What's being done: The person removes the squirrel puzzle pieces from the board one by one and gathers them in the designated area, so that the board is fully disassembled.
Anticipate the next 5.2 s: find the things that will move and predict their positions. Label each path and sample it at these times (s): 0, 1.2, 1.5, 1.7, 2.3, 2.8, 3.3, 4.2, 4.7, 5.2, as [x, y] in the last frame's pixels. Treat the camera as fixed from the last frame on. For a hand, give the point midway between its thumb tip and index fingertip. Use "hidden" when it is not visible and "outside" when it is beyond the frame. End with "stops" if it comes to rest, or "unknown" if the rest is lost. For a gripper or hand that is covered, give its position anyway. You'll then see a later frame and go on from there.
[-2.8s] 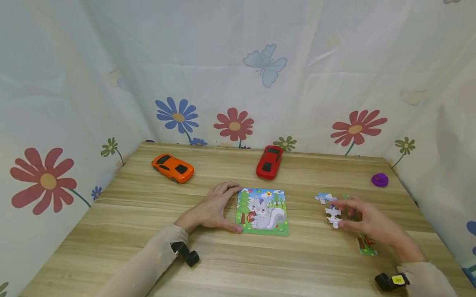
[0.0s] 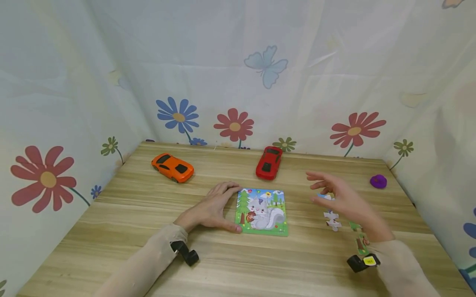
right hand: [301, 184] [261, 197] [258, 203] [257, 206] [255, 212] [254, 220] stops

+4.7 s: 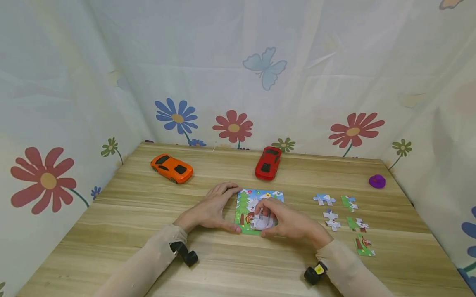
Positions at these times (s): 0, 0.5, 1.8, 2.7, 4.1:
white squirrel body puzzle piece: [261, 222] [261, 221] [274, 205] [324, 203] [337, 244]
right hand: [253, 222] [253, 223] [265, 205] [312, 201] [327, 241]

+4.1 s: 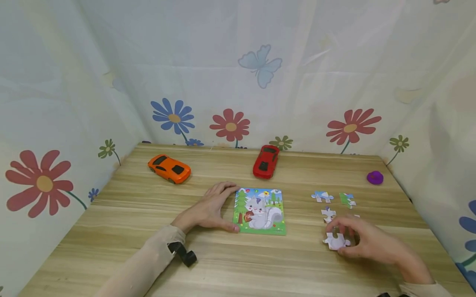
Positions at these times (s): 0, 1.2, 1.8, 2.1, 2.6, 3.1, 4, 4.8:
right hand: [326, 238] [324, 238] [311, 208] [294, 186] [273, 176] [264, 188] [263, 201] [262, 202]

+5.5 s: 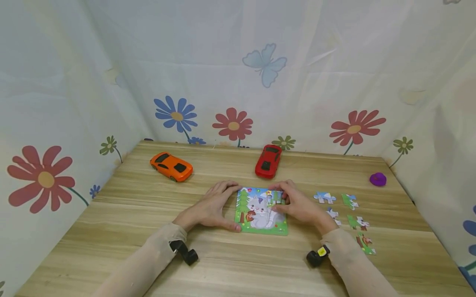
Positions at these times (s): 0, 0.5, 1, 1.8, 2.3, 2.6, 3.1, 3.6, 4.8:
sun and trees puzzle piece: [274, 197] [274, 197] [274, 196] [287, 182] [305, 180] [305, 185] [303, 193] [301, 197] [300, 198]
right hand: [265, 197] [268, 195] [268, 195] [280, 182] [297, 181] [297, 184] [294, 192] stops

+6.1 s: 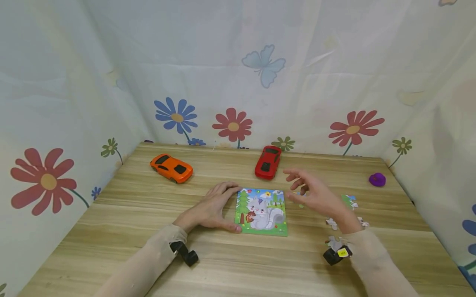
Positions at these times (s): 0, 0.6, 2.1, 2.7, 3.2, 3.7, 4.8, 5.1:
white and green squirrel tail puzzle piece: [274, 211] [274, 211] [275, 211] [275, 211] [274, 209] [282, 201] [304, 218] [303, 220]
right hand: [279, 183] [267, 196] [266, 210] [267, 209] [267, 208] [275, 199] [296, 216] [296, 216]

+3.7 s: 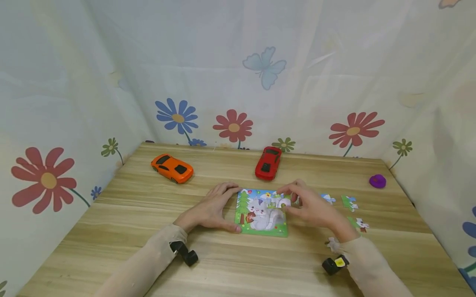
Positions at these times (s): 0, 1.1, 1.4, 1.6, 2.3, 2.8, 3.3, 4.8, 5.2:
white and green squirrel tail puzzle piece: [282, 201] [304, 218] [303, 220] [303, 220] [302, 220] [303, 220] [302, 220] hidden hidden
right hand: [275, 200] [296, 216] [296, 217] [296, 217] [297, 217] [297, 216] [297, 213] [268, 219] [269, 221]

